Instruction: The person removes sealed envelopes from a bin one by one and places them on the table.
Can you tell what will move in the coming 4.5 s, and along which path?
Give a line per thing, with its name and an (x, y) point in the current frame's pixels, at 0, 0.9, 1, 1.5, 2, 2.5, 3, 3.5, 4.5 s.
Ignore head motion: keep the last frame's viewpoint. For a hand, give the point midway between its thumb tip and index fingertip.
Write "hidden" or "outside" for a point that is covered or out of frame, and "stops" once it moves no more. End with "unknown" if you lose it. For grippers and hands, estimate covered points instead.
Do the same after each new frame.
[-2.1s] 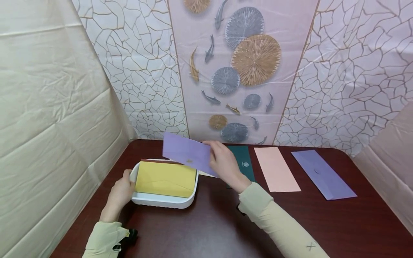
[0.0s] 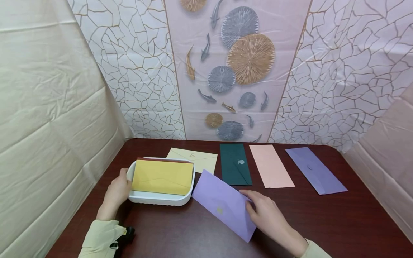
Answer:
lavender envelope with gold butterfly seal: (226, 204) (226, 219) (226, 219) (225, 221) (224, 222) (224, 222) (221, 224) stops
right hand: (247, 196) (246, 217) (246, 218) (245, 222) (244, 223) (245, 218) (246, 200) (232, 181) (195, 166)

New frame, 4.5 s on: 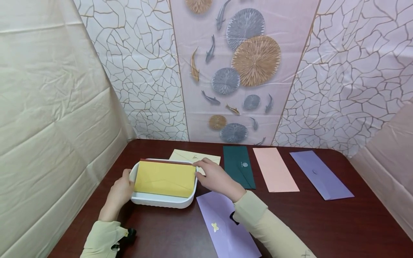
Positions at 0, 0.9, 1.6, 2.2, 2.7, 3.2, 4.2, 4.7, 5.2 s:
right hand: (198, 169) (192, 171) (190, 168) (190, 169) (189, 170) (189, 170) (186, 170) (181, 172) (179, 180)

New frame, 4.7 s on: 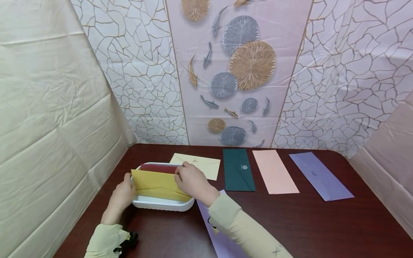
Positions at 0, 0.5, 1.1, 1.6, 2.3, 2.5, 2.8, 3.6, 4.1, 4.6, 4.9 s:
yellow envelope: (163, 184) (160, 186) (160, 186) (159, 186) (159, 186) (159, 186) (160, 186) (161, 180) (166, 173) (185, 167) (212, 165)
right hand: (180, 175) (179, 182) (181, 184) (185, 186) (186, 188) (186, 189) (186, 189) (186, 184) (187, 177) (208, 172) (234, 173)

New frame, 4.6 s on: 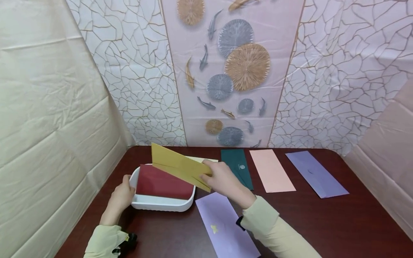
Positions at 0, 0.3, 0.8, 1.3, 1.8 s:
yellow envelope: (183, 167) (210, 164) (257, 172) (285, 187) (292, 193)
right hand: (205, 172) (231, 172) (277, 183) (307, 202) (315, 209)

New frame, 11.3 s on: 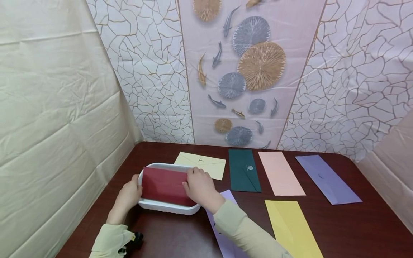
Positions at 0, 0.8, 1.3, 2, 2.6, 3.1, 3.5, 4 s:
dark red envelope: (170, 186) (160, 188) (162, 187) (162, 187) (163, 184) (164, 180) (169, 170) (177, 162)
right hand: (191, 179) (178, 197) (181, 197) (182, 196) (185, 191) (186, 187) (190, 179) (198, 172)

